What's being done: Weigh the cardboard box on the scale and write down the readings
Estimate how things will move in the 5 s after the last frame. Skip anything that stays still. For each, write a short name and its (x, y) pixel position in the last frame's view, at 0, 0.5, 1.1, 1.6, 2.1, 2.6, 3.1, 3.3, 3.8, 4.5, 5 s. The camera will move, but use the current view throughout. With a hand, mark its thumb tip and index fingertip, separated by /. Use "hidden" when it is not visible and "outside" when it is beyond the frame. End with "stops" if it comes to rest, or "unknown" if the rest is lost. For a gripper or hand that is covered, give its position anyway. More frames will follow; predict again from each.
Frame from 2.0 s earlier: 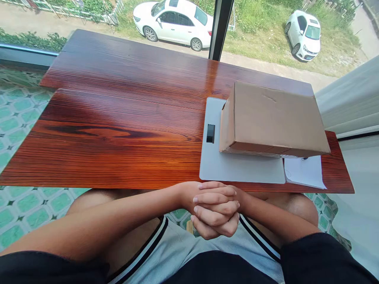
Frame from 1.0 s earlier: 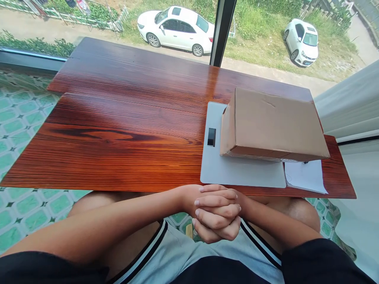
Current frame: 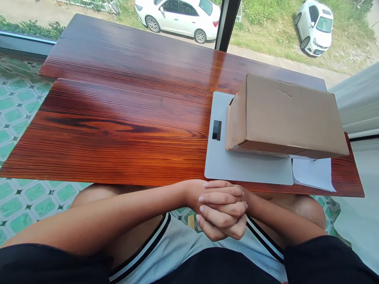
left hand: (206, 180)/(203, 188) (205, 181)/(203, 187) (207, 181)/(201, 191) (208, 181)/(199, 190) (203, 190)/(196, 195) stops

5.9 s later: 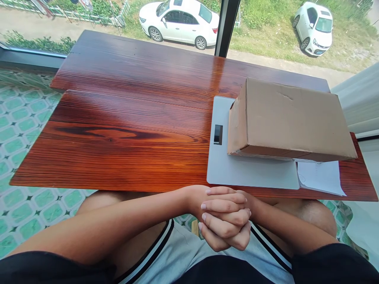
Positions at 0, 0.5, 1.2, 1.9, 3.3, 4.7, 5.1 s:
left hand: (208, 188)/(202, 187) (209, 188)/(217, 184) (208, 191)/(203, 198) (208, 189)/(207, 197) (215, 178)/(226, 191) (207, 192)/(206, 197) (208, 192)/(208, 200)

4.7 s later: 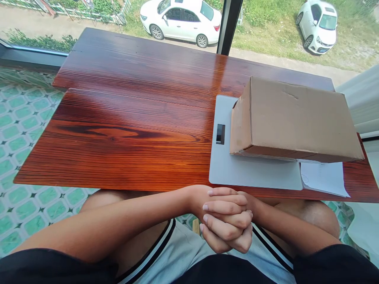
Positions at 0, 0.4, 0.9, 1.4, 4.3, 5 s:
right hand: (252, 203)/(252, 209) (251, 205)/(252, 209) (252, 203)/(252, 210) (250, 201)/(253, 208) (239, 215)/(230, 186) unknown

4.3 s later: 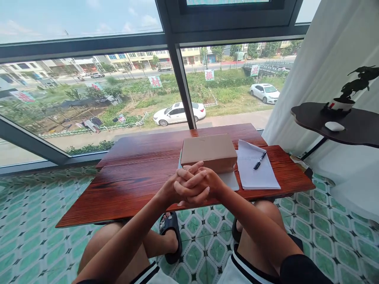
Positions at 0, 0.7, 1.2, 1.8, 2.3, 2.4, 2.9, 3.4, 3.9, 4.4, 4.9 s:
brown cardboard box: (209, 153) (209, 153) (209, 153) (208, 155) (208, 154) (208, 154) (205, 153) (189, 150) (159, 153) (136, 163) (133, 166)
right hand: (179, 203)/(176, 190) (211, 142)/(206, 129) (238, 140)/(243, 137) (231, 142)/(234, 153) (228, 142)/(233, 152) (227, 142)/(233, 152) (225, 141)/(231, 151) (207, 143)/(218, 155) (177, 167)/(188, 150) (161, 183)/(171, 158) (159, 183)/(167, 160)

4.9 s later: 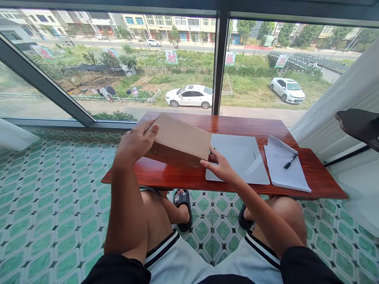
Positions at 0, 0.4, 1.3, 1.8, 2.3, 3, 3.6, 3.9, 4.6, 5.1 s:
brown cardboard box: (176, 140) (178, 141) (177, 146) (176, 147) (210, 146) stops
black pen: (291, 160) (291, 160) (291, 160) (291, 160) (291, 160) (291, 160) (287, 161) (285, 161) (290, 160) (299, 155)
left hand: (160, 125)/(155, 120) (158, 128)/(156, 123) (159, 126)/(153, 133) (159, 127)/(151, 132) (160, 126)/(149, 123) (229, 154)/(232, 152) (265, 190)/(272, 189) (283, 198)/(297, 197) (279, 198)/(291, 195) (281, 198)/(292, 195)
right hand: (201, 162)/(205, 141) (201, 160)/(207, 140) (196, 166)/(202, 144) (196, 164)/(198, 145) (202, 161)/(203, 143) (262, 137)/(254, 144) (296, 154)/(292, 154) (296, 158)/(292, 154) (295, 157)/(291, 157) (298, 153)/(298, 152)

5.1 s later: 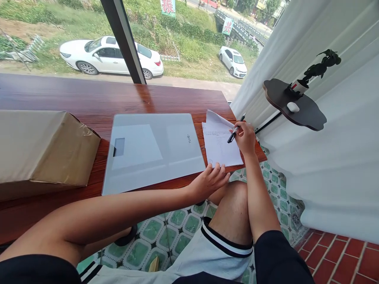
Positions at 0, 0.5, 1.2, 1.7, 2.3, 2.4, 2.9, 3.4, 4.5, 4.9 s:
black pen: (236, 130) (237, 135) (238, 134) (237, 134) (238, 133) (237, 133) (237, 133) (237, 133) (242, 136) (225, 134)
right hand: (234, 129)/(234, 128) (228, 128)/(226, 131) (224, 129)/(226, 138) (222, 130)/(225, 138) (222, 130)/(226, 138) (222, 130)/(226, 138) (221, 131)/(225, 139) (221, 130)/(226, 138) (229, 126)/(231, 128) (228, 131)/(229, 126)

